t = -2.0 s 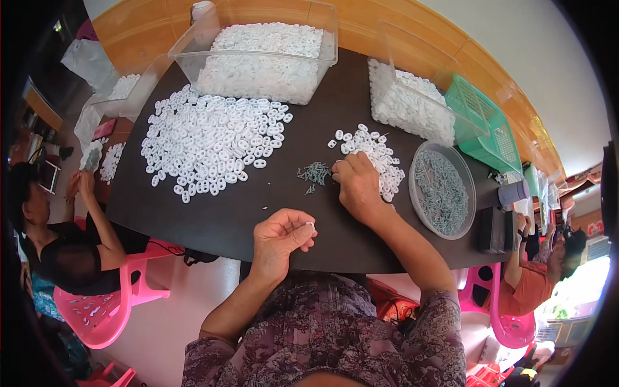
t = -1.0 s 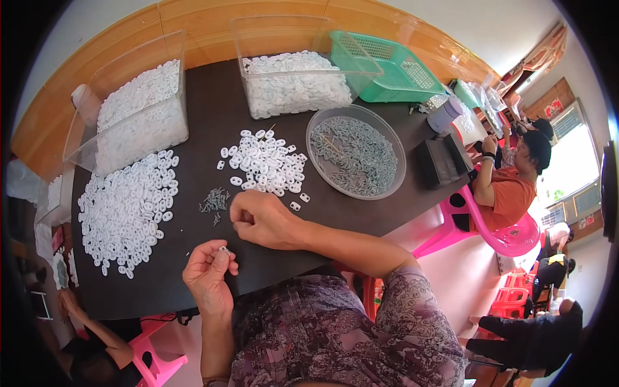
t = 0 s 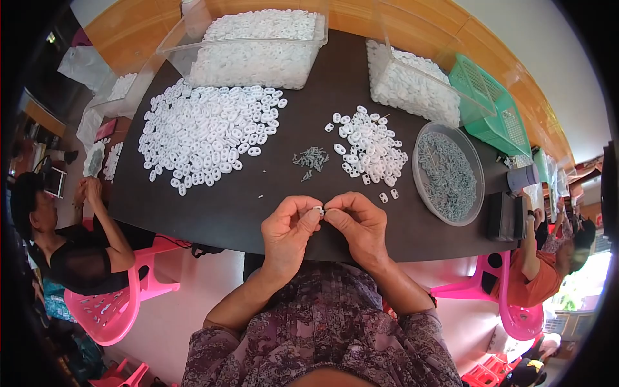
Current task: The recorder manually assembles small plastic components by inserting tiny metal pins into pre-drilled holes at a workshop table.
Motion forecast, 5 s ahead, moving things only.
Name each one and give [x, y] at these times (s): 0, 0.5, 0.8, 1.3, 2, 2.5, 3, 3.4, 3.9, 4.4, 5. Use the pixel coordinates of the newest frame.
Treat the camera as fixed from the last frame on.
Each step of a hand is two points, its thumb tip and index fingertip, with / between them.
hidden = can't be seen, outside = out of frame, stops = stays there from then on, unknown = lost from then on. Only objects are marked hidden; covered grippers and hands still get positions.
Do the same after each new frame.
white oval plastic shell: hidden hidden hidden hidden hidden hidden [334, 195] [329, 199] [325, 200] [320, 204] [321, 206]
left hand: [319, 211]/[320, 205] [319, 213]/[315, 208] [312, 210]/[312, 206] [314, 213]/[313, 207] [311, 208]/[312, 201] [312, 207]/[312, 199] [315, 206]/[317, 195] [315, 208]/[316, 198] [312, 208]/[313, 199] [316, 210]/[314, 192] [316, 212]/[316, 195]
right hand: [329, 214]/[328, 207] [326, 216]/[325, 213] [324, 212]/[321, 210] [322, 212]/[321, 213] [356, 167]/[357, 161] [344, 155]/[347, 154] [341, 192]/[333, 187] [336, 199]/[329, 190] [333, 202]/[328, 193] [328, 206]/[324, 198] [327, 215]/[324, 200]

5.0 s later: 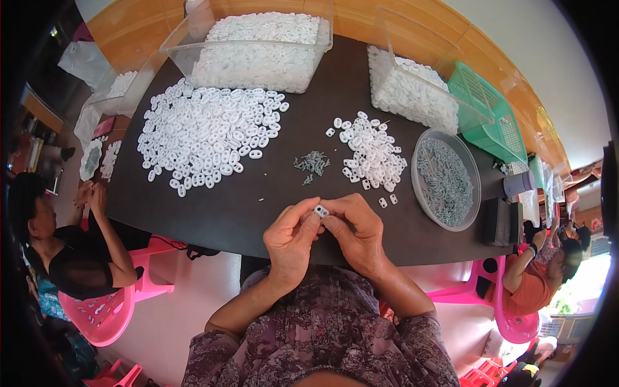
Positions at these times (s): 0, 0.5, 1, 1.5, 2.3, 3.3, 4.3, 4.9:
small white plastic insert: [318, 212] [319, 216] [318, 220] [317, 225] [315, 223] [313, 229] hidden hidden
white oval plastic shell: [321, 210] [322, 213] [320, 217] [318, 223] [315, 222] [313, 229] [442, 88] hidden
left hand: [317, 216]/[317, 199] [314, 216]/[317, 201] [311, 218]/[315, 206] [311, 226]/[314, 211] [307, 225]/[311, 211] [305, 231]/[308, 219] [287, 196]/[288, 184] [303, 186]/[301, 181]
right hand: [327, 220]/[325, 204] [324, 223]/[326, 202] [320, 228]/[325, 205] [317, 231]/[324, 210] [310, 234]/[320, 212] [310, 235]/[319, 218] [439, 98]/[442, 91] [372, 153]/[370, 147]

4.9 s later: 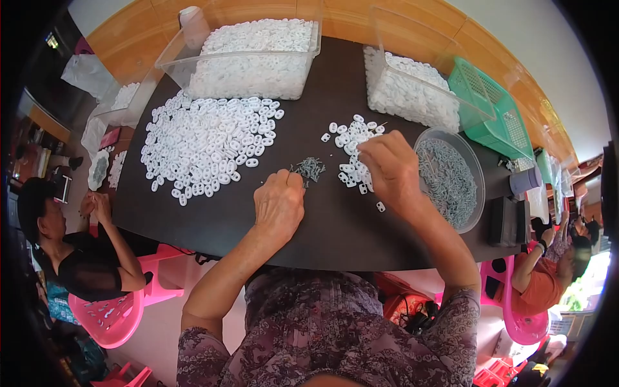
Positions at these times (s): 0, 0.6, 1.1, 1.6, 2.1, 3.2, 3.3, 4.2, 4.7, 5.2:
tiny grey metal pin: hidden hidden hidden hidden [350, 222] [370, 222] [367, 222] [334, 223] [333, 222] hidden
left hand: [301, 191]/[298, 186] [300, 188]/[298, 185] [301, 186]/[297, 184] [300, 188]/[300, 178] [347, 222]/[340, 218] [332, 182]/[337, 176] [337, 185]/[338, 180] [329, 221]/[330, 221] stops
right hand: [368, 156]/[364, 151] [318, 191]/[318, 184] [317, 190]/[320, 189] [352, 180]/[353, 176] [351, 228]/[354, 225] [375, 226]/[376, 223] [373, 225]/[373, 223] [341, 227]/[341, 224] [339, 227]/[339, 224] [333, 225]/[334, 227]

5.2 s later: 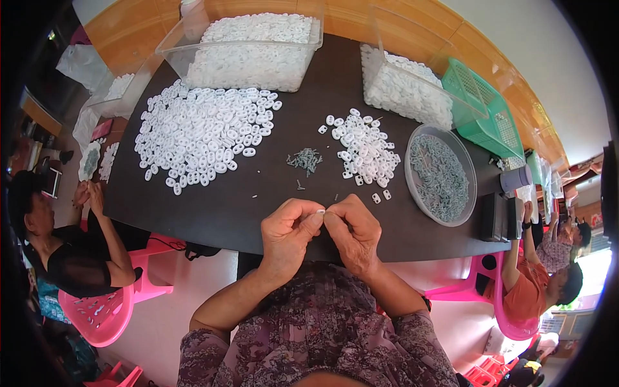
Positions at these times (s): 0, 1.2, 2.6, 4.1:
small white plastic insert: [320, 212] [317, 211] [307, 208] [309, 212]
white oval plastic shell: hidden hidden [326, 204] [313, 208]
left hand: [321, 213]/[322, 211] [316, 211]/[320, 203] [308, 211]/[310, 203] [310, 217]/[309, 197]
right hand: [328, 215]/[330, 217] [370, 176]/[373, 169] [331, 206]/[325, 194] [322, 209]/[318, 202]

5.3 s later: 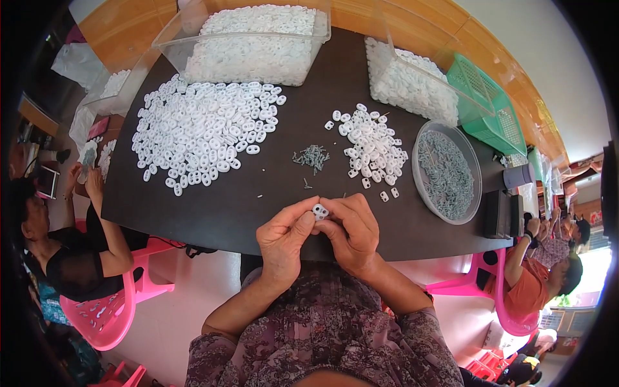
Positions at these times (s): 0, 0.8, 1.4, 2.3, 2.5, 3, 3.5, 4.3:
small white plastic insert: [317, 214] [316, 220] [315, 221] [313, 225] [312, 228] [315, 229] hidden hidden
white oval plastic shell: [320, 211] [318, 217] [316, 220] [313, 225] [312, 227] [315, 228] [354, 180] hidden
left hand: [310, 214]/[314, 198] [305, 220]/[310, 204] [303, 221]/[308, 211] [307, 230]/[308, 210] [306, 232]/[307, 212] [307, 234]/[309, 218] [295, 211]/[297, 190] [307, 201]/[309, 192]
right hand: [319, 221]/[325, 200] [313, 229]/[322, 204] [309, 232]/[320, 209] [308, 235]/[318, 212] [306, 236]/[317, 215] [308, 235]/[319, 218] [365, 181]/[366, 172] [361, 190]/[353, 185]

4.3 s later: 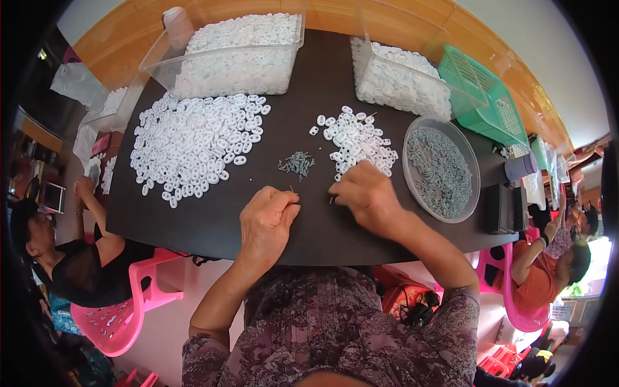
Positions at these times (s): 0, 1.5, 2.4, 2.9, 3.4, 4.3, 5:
small white plastic insert: hidden hidden [349, 211] [349, 211] hidden hidden [315, 228]
tiny grey metal pin: [332, 199] hidden hidden hidden hidden hidden [323, 228]
left hand: [294, 208]/[294, 200] [333, 188]/[330, 181] [331, 190]/[336, 186] [335, 208]/[343, 199] [347, 228]/[352, 223] [324, 228]/[326, 216] [315, 228]/[314, 212]
right hand: [348, 194]/[339, 190] outside [412, 266]/[421, 267] [395, 220]/[396, 217] [376, 222]/[381, 218] [331, 230]/[334, 224] [326, 234]/[328, 223]

